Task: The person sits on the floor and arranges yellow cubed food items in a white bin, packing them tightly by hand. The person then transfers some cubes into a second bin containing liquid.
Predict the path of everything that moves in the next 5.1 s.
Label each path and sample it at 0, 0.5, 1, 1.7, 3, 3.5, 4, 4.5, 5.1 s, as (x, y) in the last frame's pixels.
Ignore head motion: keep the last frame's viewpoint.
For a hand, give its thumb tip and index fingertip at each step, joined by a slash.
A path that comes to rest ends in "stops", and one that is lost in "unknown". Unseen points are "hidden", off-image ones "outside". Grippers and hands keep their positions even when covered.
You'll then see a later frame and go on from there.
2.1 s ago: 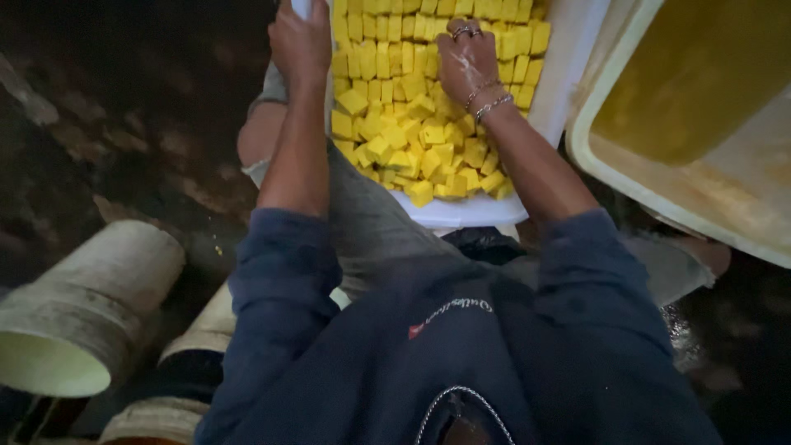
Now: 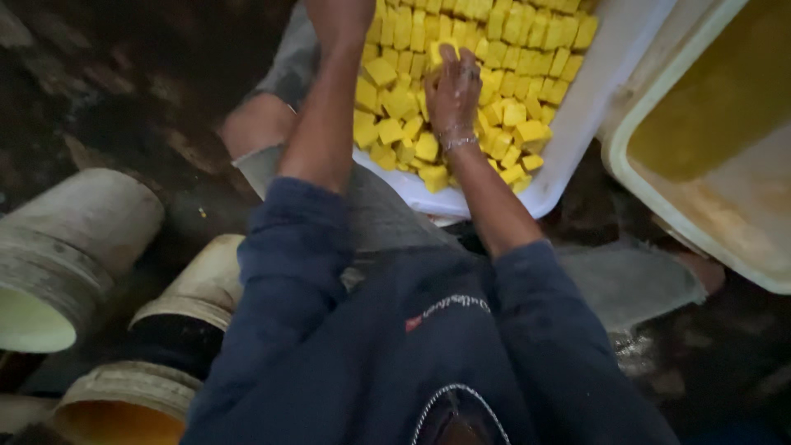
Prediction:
handful of yellow cubes: (445, 54) (449, 52) (446, 36) (472, 27) (436, 14) (445, 13) hidden hidden hidden
right hand: (428, 74)/(447, 51) (433, 65)/(455, 42) (431, 68)/(436, 31) (455, 50)/(500, 3) (439, 34)/(416, 9) (462, 20)/(467, 5) outside (474, 140)/(470, 122) (470, 85)/(478, 83)

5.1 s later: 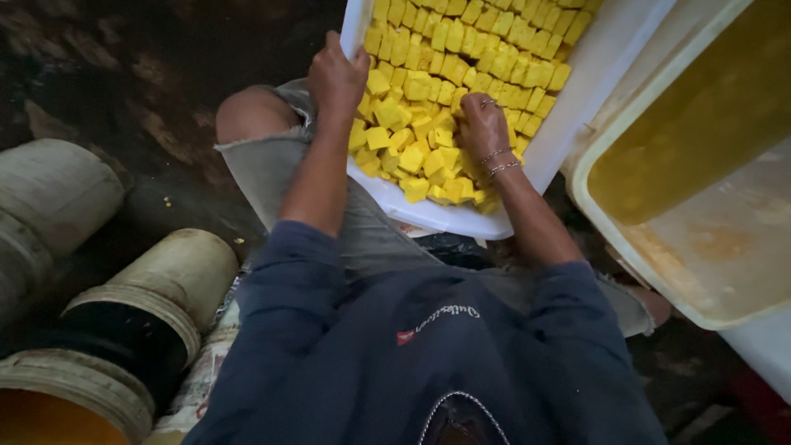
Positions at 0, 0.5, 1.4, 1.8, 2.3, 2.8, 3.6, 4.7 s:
handful of yellow cubes: hidden hidden (383, 101) (426, 31) outside hidden hidden hidden
yellow cube: hidden hidden hidden hidden hidden hidden (369, 78) (403, 59)
right hand: (464, 109)/(470, 109) (411, 77)/(415, 71) (381, 124)/(396, 85) (417, 51)/(437, 3) (406, 47)/(394, 12) (401, 72)/(401, 78) (362, 88)/(369, 76) (403, 73)/(407, 62)

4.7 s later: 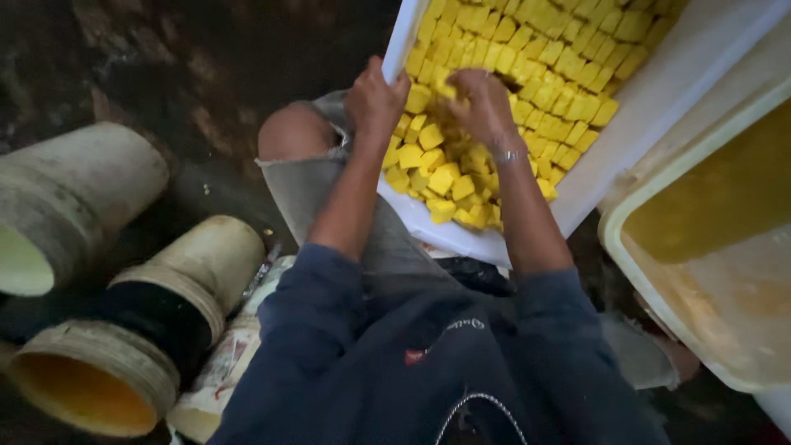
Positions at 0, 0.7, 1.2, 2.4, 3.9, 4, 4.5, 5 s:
yellow cube: hidden (491, 123) (435, 27) hidden hidden hidden hidden hidden
yellow cube: hidden hidden hidden hidden hidden hidden (502, 156) (520, 168)
left hand: (402, 72)/(383, 71) (404, 74)/(385, 73) (401, 72)/(382, 66) (477, 73)/(494, 41) (474, 188)/(490, 181) (473, 199)/(483, 194) (502, 164)/(497, 156) (511, 151)/(522, 155)
right hand: (444, 96)/(449, 86) (496, 139)/(507, 114) (432, 38)/(442, 14) (564, 75)/(567, 52) (550, 169)/(566, 159) (540, 178)/(554, 169) (555, 180)/(575, 169) (525, 177)/(558, 157)

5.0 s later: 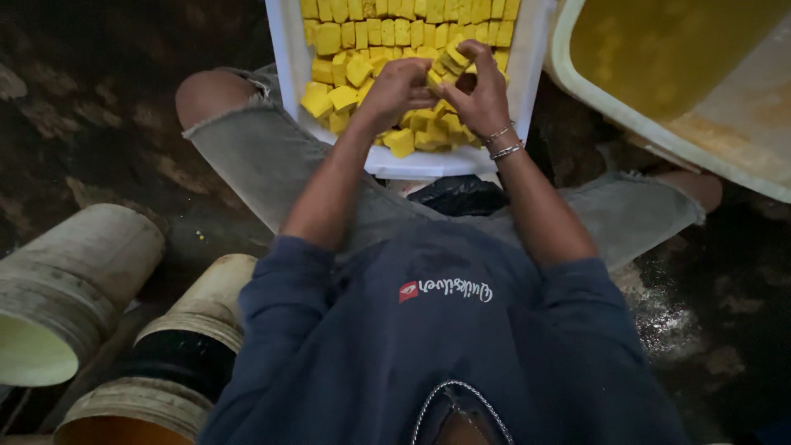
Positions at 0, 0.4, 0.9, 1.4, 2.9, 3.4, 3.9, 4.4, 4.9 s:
handful of yellow cubes: (449, 66) (450, 109) (433, 127) hidden hidden hidden hidden hidden hidden
yellow cube: hidden hidden (401, 112) outside hidden hidden hidden hidden hidden
left hand: (419, 69)/(436, 69) (397, 116)/(405, 105) (402, 120)/(402, 108) (432, 4)/outside outside outside outside (427, 124)/(432, 118) (418, 117)/(416, 97)
right hand: (438, 87)/(459, 51) (448, 128)/(450, 104) (432, 153)/(428, 125) outside unknown

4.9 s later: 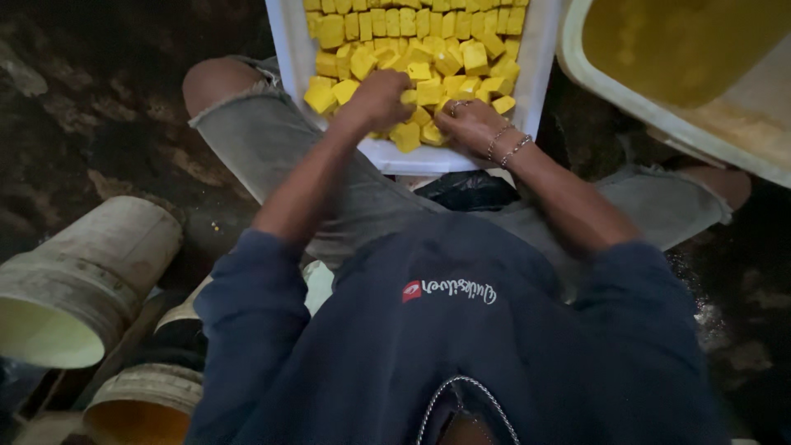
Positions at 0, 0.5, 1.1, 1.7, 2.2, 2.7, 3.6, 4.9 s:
handful of yellow cubes: (442, 111) (413, 91) (427, 6) outside outside outside hidden hidden
yellow cube: hidden hidden (424, 119) outside outside outside hidden hidden
left hand: (410, 114)/(408, 93) (414, 148)/(415, 126) (419, 132)/(415, 108) outside outside outside outside (335, 102)/(336, 93)
right hand: (450, 134)/(444, 122) (421, 108)/(418, 96) (422, 32)/outside outside outside outside (394, 57)/(413, 46) (363, 121)/(357, 104)

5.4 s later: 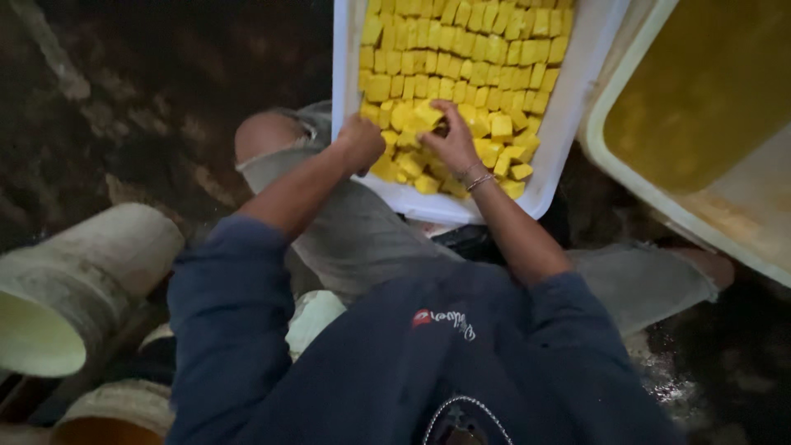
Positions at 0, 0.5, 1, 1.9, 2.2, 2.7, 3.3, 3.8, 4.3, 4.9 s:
white plastic bin of yellow cubes: (462, 64) (462, 64) (462, 64) (462, 64) (462, 64) (462, 64) (462, 64) (451, 50) (452, 64) (456, 65)
handful of yellow cubes: (426, 119) (406, 4) outside (402, 6) (403, 1) outside hidden hidden hidden hidden
yellow cube: (384, 142) (390, 52) outside (387, 7) (392, 0) (386, 3) hidden hidden hidden hidden
left hand: (358, 174)/(363, 157) (399, 57)/(392, 37) (381, 15)/outside outside/(382, 1) (385, 7)/(386, 3) (380, 14)/outside outside outside/(323, 7) outside/(330, 12) (408, 98)/(411, 84)
right hand: (422, 136)/(431, 107) (412, 27)/(404, 12) (419, 22)/(400, 6) (404, 11)/(409, 3) (408, 14)/(412, 10) (408, 4)/(404, 1) (371, 101)/(371, 87) (356, 9)/(370, 8) outside/(406, 5) (453, 138)/(456, 128)

